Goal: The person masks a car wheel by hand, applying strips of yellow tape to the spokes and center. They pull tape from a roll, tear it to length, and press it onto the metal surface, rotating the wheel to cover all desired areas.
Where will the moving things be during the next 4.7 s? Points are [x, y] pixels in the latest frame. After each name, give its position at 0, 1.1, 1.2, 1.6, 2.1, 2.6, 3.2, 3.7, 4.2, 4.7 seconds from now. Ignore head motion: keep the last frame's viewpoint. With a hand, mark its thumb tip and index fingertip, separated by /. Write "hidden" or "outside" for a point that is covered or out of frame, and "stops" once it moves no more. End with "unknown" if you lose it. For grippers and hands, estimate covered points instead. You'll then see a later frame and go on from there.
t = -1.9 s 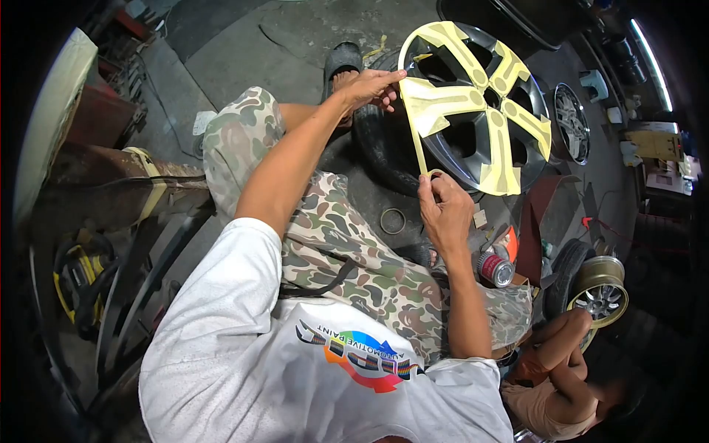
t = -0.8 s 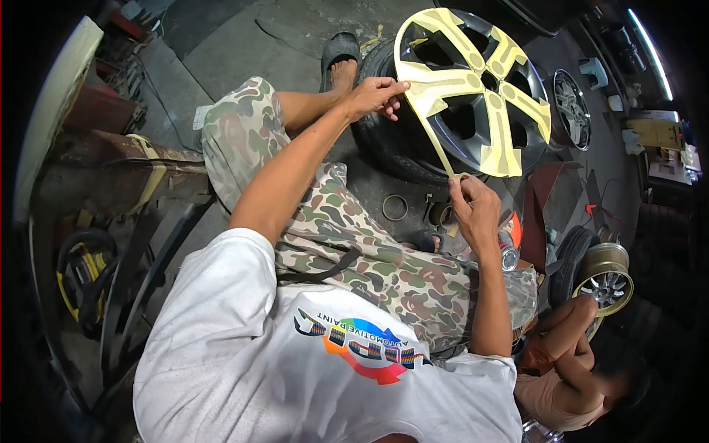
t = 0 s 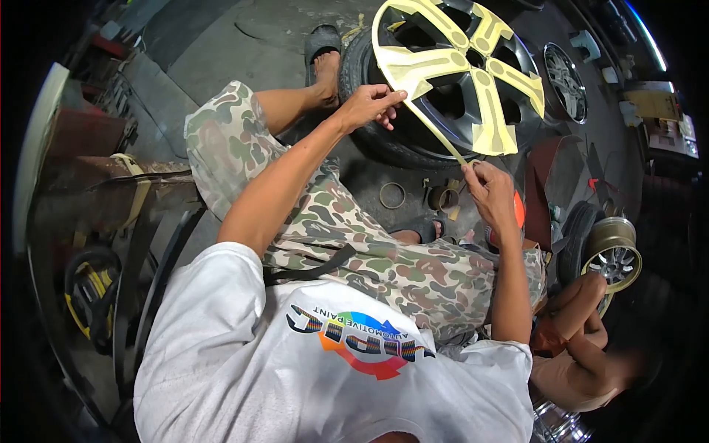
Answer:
roll of yellow masking tape: [476, 173] [502, 163] [503, 160] [492, 123] [492, 131] [492, 131] [492, 131] [444, 100] [421, 138] [423, 148]
left hand: [406, 95]/[398, 107] [420, 107]/[415, 117] [411, 99]/[408, 108] [388, 67]/[380, 74] [381, 56]/[376, 58] [387, 67]/[392, 67] [381, 12]/[385, 20] [377, 42]/[366, 36] [366, 35]/[368, 58] [383, 52]/[376, 66]
right hand: [466, 167]/[478, 180] [492, 156]/[502, 167] [495, 153]/[505, 164] [480, 130]/[491, 127] [520, 91]/[527, 90] [502, 55]/[509, 68] [495, 73]/[509, 92] [432, 119]/[439, 109] [411, 148]/[422, 144] [409, 138]/[416, 158]

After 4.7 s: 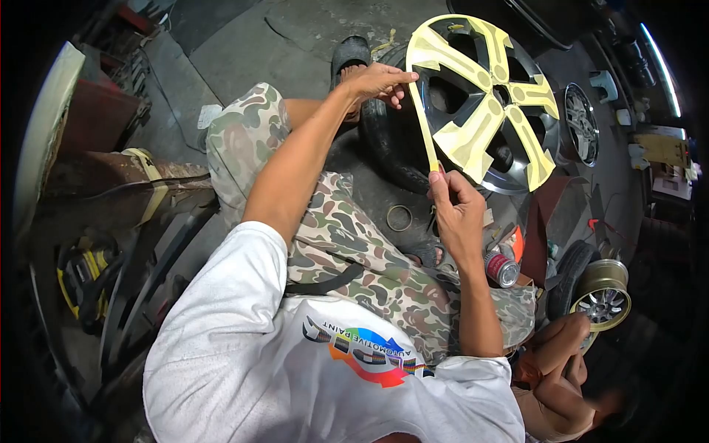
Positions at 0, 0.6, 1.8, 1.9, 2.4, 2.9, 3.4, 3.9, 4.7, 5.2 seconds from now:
roll of yellow masking tape: [443, 181] [460, 198] [481, 200] [486, 200] [494, 202] [484, 146] [480, 145] [480, 145] [480, 145] [448, 102]
left hand: [418, 77]/[408, 90] [419, 85]/[411, 100] [435, 121]/[427, 133] [437, 125]/[429, 136] [447, 139]/[437, 147] [426, 102]/[414, 112] [415, 70]/[406, 83] [410, 84]/[408, 79] [413, 37]/[417, 43] [406, 49]/[402, 63]
right hand: [436, 175]/[439, 194] [452, 197]/[461, 209] [476, 196]/[484, 209] [481, 196]/[488, 209] [484, 199]/[493, 210] [473, 160]/[481, 156] [505, 156]/[517, 144] [533, 122]/[538, 124] [512, 123]/[517, 147] [457, 128]/[457, 116]

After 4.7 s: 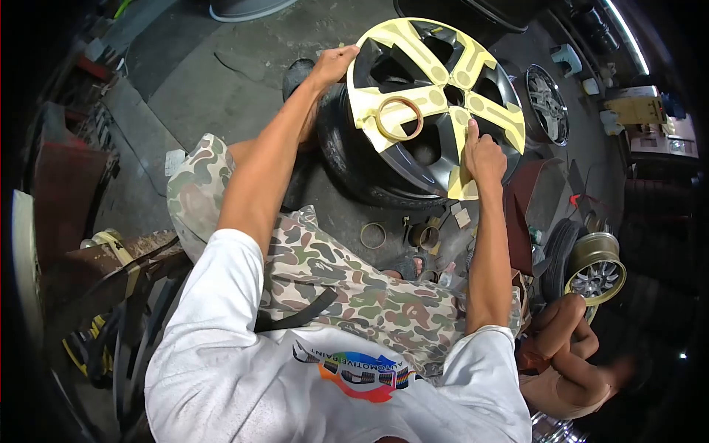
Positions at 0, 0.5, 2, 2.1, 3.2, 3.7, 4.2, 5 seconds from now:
roll of yellow masking tape: [399, 119] [401, 114] [420, 199] [415, 201] [446, 209] [459, 213] [466, 213] [477, 208]
left hand: [357, 51]/[364, 56] [349, 67]/[349, 82] [360, 95]/[358, 114] [361, 96]/[357, 114] [380, 131]/[370, 150] [389, 142]/[377, 162] [398, 152]/[384, 170] [421, 174]/[407, 189]
right hand: [471, 123]/[481, 146] [411, 143]/[410, 131] [404, 205]/[418, 217] [398, 207]/[413, 218] [436, 211]/[448, 222] [451, 215]/[461, 224] [457, 211]/[468, 219] [467, 209]/[477, 217]

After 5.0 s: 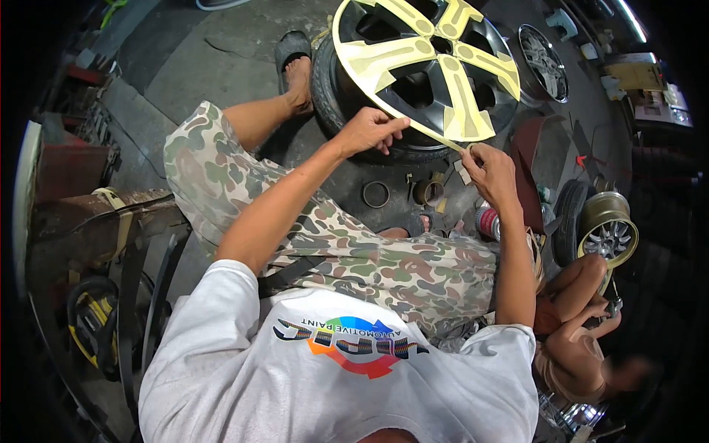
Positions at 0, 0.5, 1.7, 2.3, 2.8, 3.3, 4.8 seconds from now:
roll of yellow masking tape: [474, 155] [463, 115] [468, 123] [468, 123] [396, 97] [384, 127] [445, 161]
left hand: [410, 119]/[399, 137] [382, 96]/[378, 115] [348, 59]/[348, 52] [340, 7]/[344, 12] [334, 39]/[330, 40] [338, 57]/[339, 73] [365, 91]/[359, 111]
right hand: [463, 153]/[475, 162] [450, 123]/[461, 116] [506, 100]/[498, 109] [465, 131]/[449, 141] [394, 116]/[405, 106] [371, 145]/[380, 140] [433, 160]/[446, 170]

